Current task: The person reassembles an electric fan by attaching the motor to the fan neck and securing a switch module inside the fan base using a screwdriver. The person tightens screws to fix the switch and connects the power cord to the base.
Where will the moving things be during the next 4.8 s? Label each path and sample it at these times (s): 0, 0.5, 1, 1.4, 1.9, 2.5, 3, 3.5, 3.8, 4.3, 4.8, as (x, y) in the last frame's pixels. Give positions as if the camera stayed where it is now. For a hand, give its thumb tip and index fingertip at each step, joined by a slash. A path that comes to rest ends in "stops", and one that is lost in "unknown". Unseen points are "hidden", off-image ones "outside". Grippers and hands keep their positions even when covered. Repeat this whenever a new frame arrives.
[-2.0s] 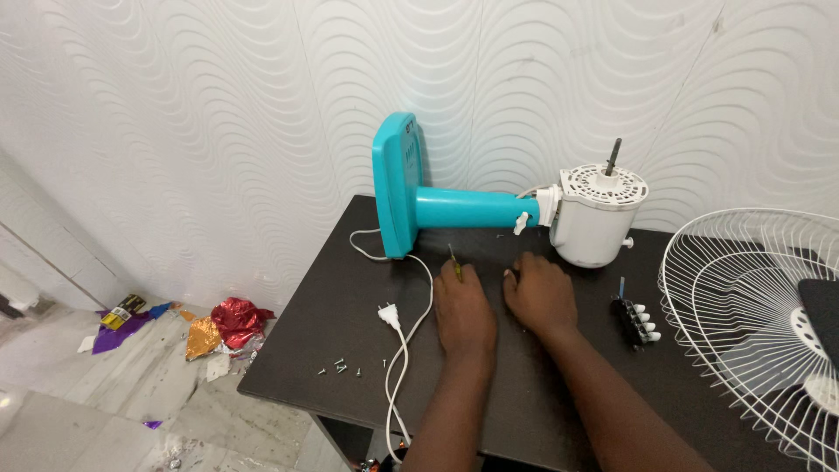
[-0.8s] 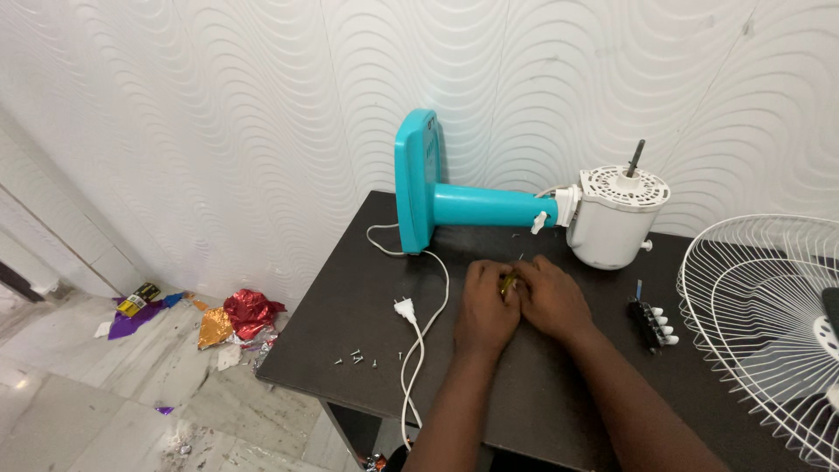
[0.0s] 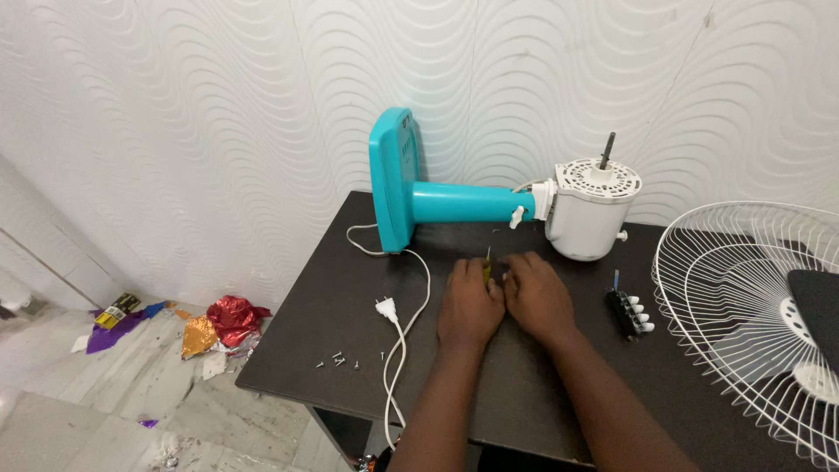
yellow-handled screwdriver: (488, 269) (483, 265) (487, 271) (494, 248) stops
black switch module with white buttons: (628, 315) (644, 325) (525, 279) (518, 269) (500, 257) (499, 259) (499, 259) (504, 263) (504, 263) (508, 261) (512, 264)
left hand: (492, 283)/(484, 266) (489, 284)/(479, 268) (493, 285)/(482, 264) (490, 270)/(486, 261) (471, 260)/(469, 265) (467, 262)/(465, 263) (468, 262)/(465, 252) (487, 272)/(482, 259) (485, 271)/(481, 260) (484, 271)/(482, 251) (483, 273)/(489, 256)
right hand: (506, 275)/(505, 261) (578, 289)/(601, 273) (517, 287)/(529, 261) (516, 280)/(525, 263) (520, 270)/(522, 262) (531, 265)/(528, 264) (528, 265)/(525, 265) (531, 264)/(527, 262) (533, 262)/(528, 265) (540, 261)/(534, 261) (538, 261)/(534, 258)

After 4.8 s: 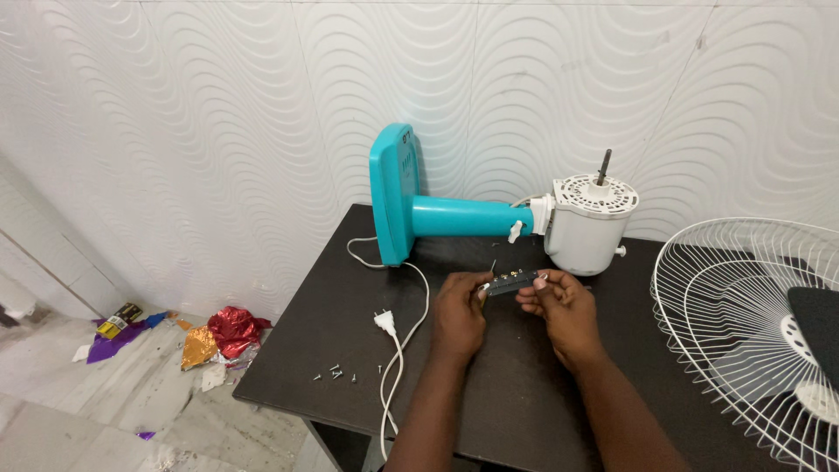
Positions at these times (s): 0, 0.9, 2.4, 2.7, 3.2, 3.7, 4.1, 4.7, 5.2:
black switch module with white buttons: (511, 282) (517, 278) (505, 278) (458, 237) (441, 226) (494, 239) (549, 274) (629, 323) (673, 370)
teal fan base with neck and white motor: (448, 214) (448, 214) (448, 214) (448, 214) (453, 213) (461, 219) (487, 222) (515, 250) (540, 280)
left hand: (482, 290)/(489, 273) (494, 291)/(489, 270) (478, 280)/(476, 275) (430, 241)/(427, 242) (411, 222)/(412, 221) (463, 234)/(464, 236) (514, 266)/(515, 267) (588, 313)/(585, 312) (625, 358)/(627, 352)
right hand: (538, 279)/(534, 275) (545, 278)/(544, 270) (532, 279)/(530, 280) (535, 277)/(527, 280) (533, 277)/(527, 282) (536, 272)/(529, 278) (550, 273)/(537, 278) (560, 309)/(553, 315) (621, 340)/(613, 337)

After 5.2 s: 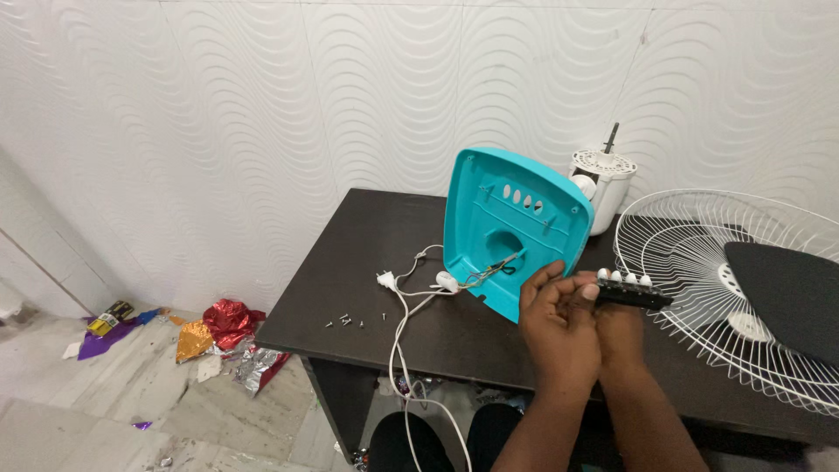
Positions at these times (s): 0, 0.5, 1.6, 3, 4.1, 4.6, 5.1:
black switch module with white buttons: (628, 291) (618, 297) (547, 265) (578, 262) (585, 255) (575, 254) (575, 252)
teal fan base with neck and white motor: (520, 229) (538, 237) (589, 261) (575, 262) (576, 266) (570, 265) (569, 263)
left hand: (591, 286)/(592, 282) (571, 290)/(577, 286) (515, 253)/(516, 253) (550, 237)/(544, 236) (551, 241)/(550, 232) (541, 233)/(539, 227) (539, 234)/(535, 230)
right hand: (589, 292)/(583, 293) (716, 280)/(620, 254) (651, 269)/(645, 268) (577, 289)/(646, 231) (594, 274)/(647, 233) (587, 284)/(635, 230) (593, 277)/(634, 226)

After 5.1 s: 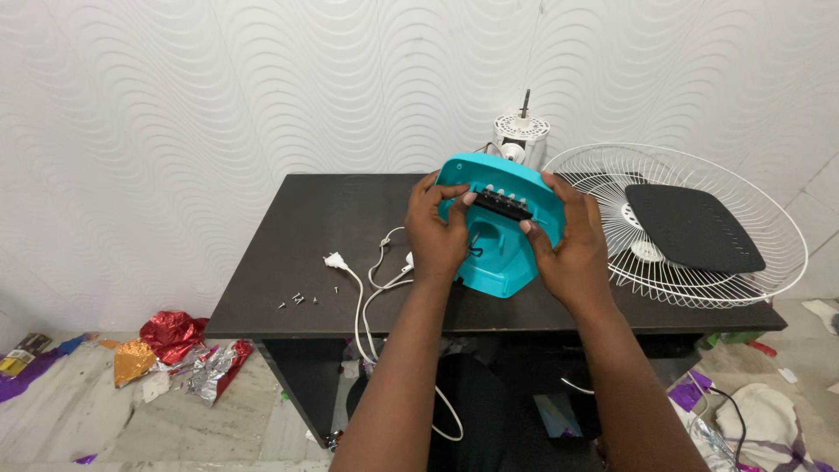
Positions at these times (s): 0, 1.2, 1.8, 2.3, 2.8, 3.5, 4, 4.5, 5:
left hand: (470, 193)/(466, 190) (504, 212)/(480, 185) (501, 209)/(477, 188) (501, 210)/(477, 188) (500, 210)/(477, 187) (496, 212)/(471, 182) (455, 194)/(457, 188) stops

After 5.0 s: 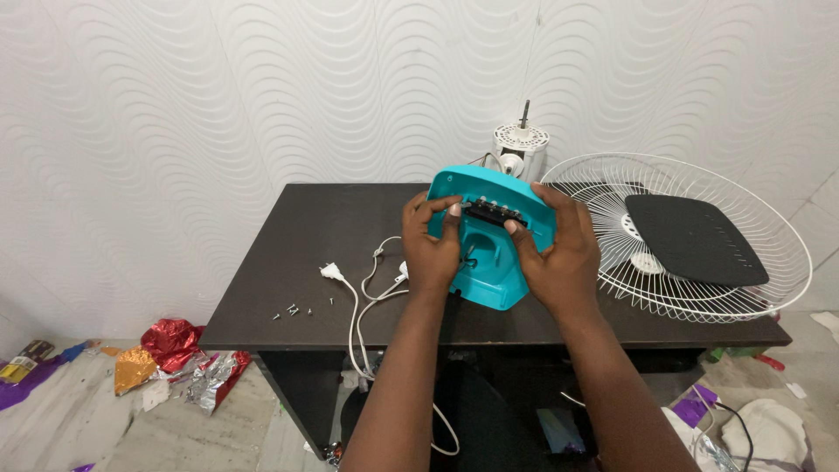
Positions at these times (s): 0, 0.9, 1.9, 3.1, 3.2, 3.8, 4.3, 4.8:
small silver screw: (330, 300) (330, 300) (330, 300) hidden hidden hidden (430, 244) (496, 231)
left hand: (457, 206)/(458, 203) (458, 207)/(460, 201) (461, 210)/(461, 205) (329, 300)/(326, 299) (331, 300)/(329, 299) (336, 282)/(327, 283) (428, 245)/(426, 234) (494, 236)/(488, 227)

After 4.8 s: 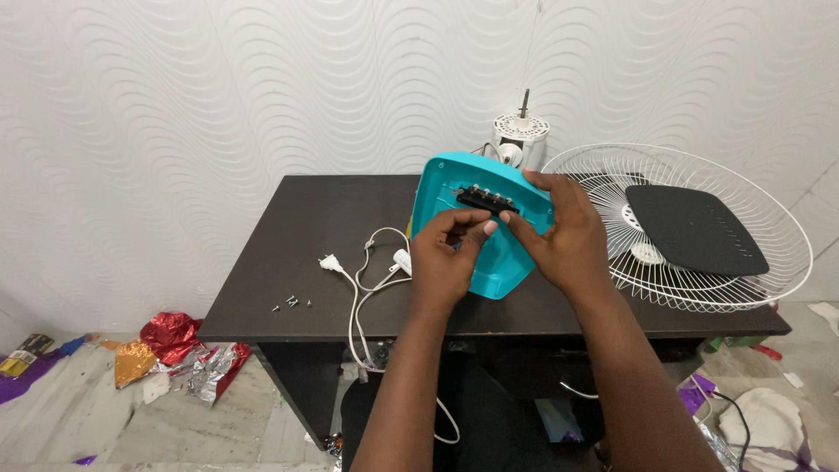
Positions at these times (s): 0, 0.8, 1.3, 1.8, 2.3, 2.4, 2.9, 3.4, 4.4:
small silver screw: (494, 219) (506, 216) (510, 221) stops
left hand: (491, 225)/(486, 216) (503, 219)/(498, 211) (508, 225)/(504, 213) (512, 228)/(509, 220) (516, 226)/(507, 215) (516, 226)/(509, 216) (519, 226)/(516, 217) (520, 226)/(513, 218) (516, 224)/(491, 218)
right hand: (503, 217)/(530, 175) (509, 220)/(527, 174) (516, 227)/(528, 174) (517, 228)/(529, 173) (512, 227)/(528, 174) (515, 227)/(529, 175) (513, 229)/(529, 174) (512, 229)/(529, 175) (517, 225)/(529, 172)

